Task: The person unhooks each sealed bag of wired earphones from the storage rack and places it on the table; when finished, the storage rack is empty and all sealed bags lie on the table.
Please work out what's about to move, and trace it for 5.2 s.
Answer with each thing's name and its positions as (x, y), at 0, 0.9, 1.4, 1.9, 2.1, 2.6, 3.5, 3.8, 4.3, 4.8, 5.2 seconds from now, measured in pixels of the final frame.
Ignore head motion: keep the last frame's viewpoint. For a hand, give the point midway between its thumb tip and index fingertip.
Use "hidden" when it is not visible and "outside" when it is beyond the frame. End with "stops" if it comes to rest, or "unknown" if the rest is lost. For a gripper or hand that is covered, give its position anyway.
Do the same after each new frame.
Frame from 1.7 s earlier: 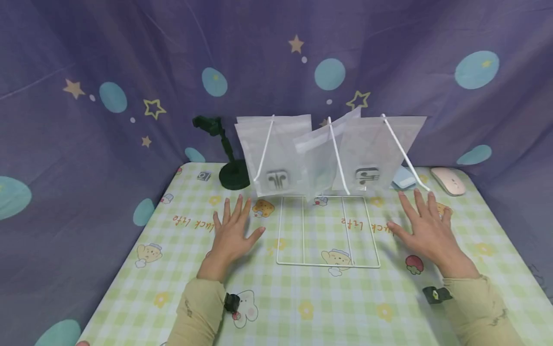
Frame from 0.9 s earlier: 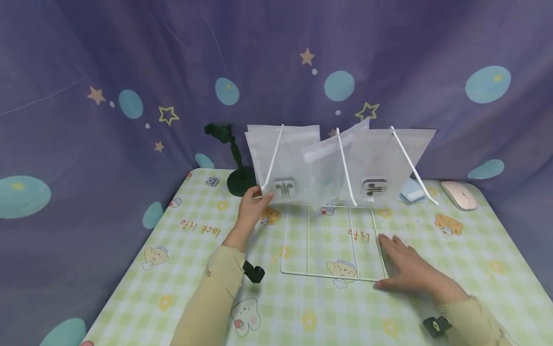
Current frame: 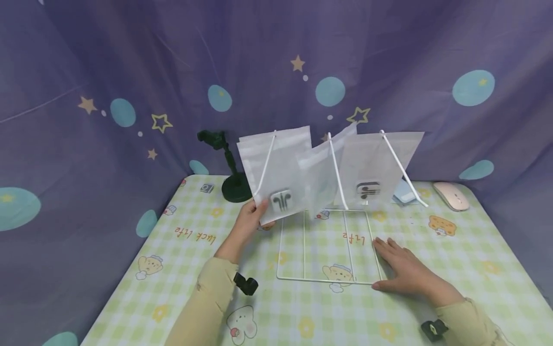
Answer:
translucent sealed bag of wired earphones: (277, 179) (265, 205) (260, 226) (220, 226) (200, 223) (237, 257) (252, 246) (259, 249) stops
left hand: (264, 201) (244, 228) (236, 247) (204, 258) (186, 253) (205, 267) (214, 251) (226, 233) (244, 189) (252, 184) (259, 196)

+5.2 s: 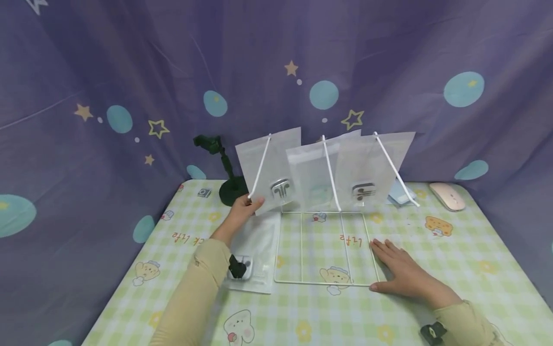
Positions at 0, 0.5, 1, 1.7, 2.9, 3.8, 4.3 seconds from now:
translucent sealed bag of wired earphones: (270, 172) (269, 175) (267, 187) (261, 213) (206, 229) (180, 240) (185, 245)
left hand: (256, 199) (254, 200) (249, 210) (238, 238) (188, 259) (152, 256) (157, 258)

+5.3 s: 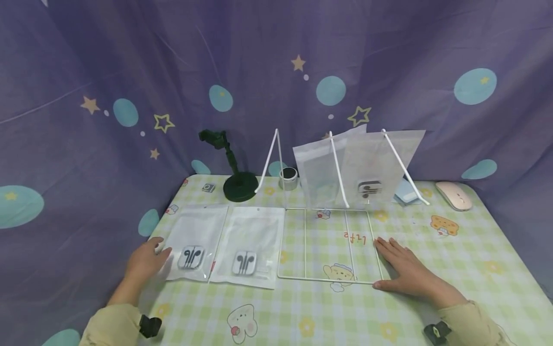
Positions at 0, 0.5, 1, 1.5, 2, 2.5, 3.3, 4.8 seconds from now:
translucent sealed bag of wired earphones: (379, 169) (379, 169) (379, 169) (379, 169) (379, 169) (379, 169) (379, 169) (384, 179)
left hand: (161, 243) (228, 240) (279, 261) (284, 265) stops

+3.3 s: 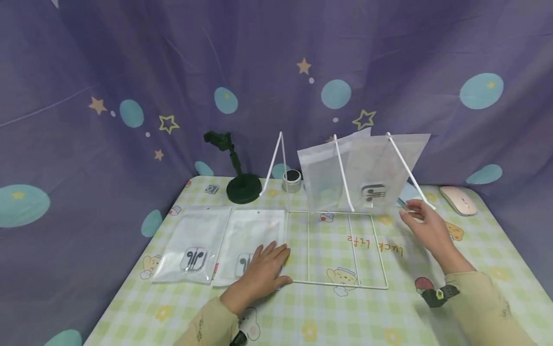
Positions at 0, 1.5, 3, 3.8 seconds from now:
translucent sealed bag of wired earphones: (384, 173) (389, 182) (426, 243) hidden
right hand: (396, 206) (405, 199) (444, 240) unknown

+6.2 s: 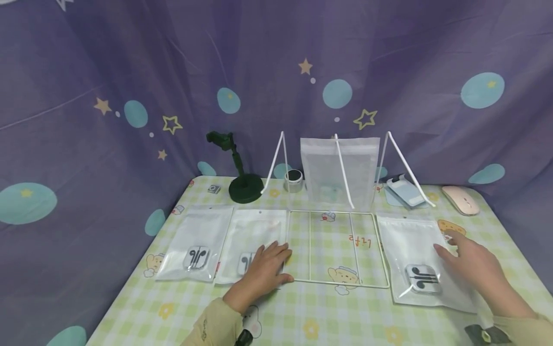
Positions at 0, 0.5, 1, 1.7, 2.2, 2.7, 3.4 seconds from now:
translucent sealed bag with pale green earphone case: (340, 174) (340, 174) (340, 174) (339, 174) (341, 175) (343, 180) (350, 197)
right hand: (434, 238) (385, 208) (368, 184) (355, 180) (357, 187) (359, 191) (368, 206)

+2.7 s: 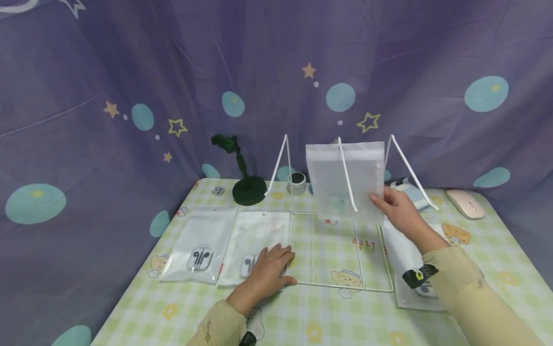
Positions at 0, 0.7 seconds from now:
translucent sealed bag with pale green earphone case: (347, 183) (354, 199)
right hand: (362, 194) (371, 208)

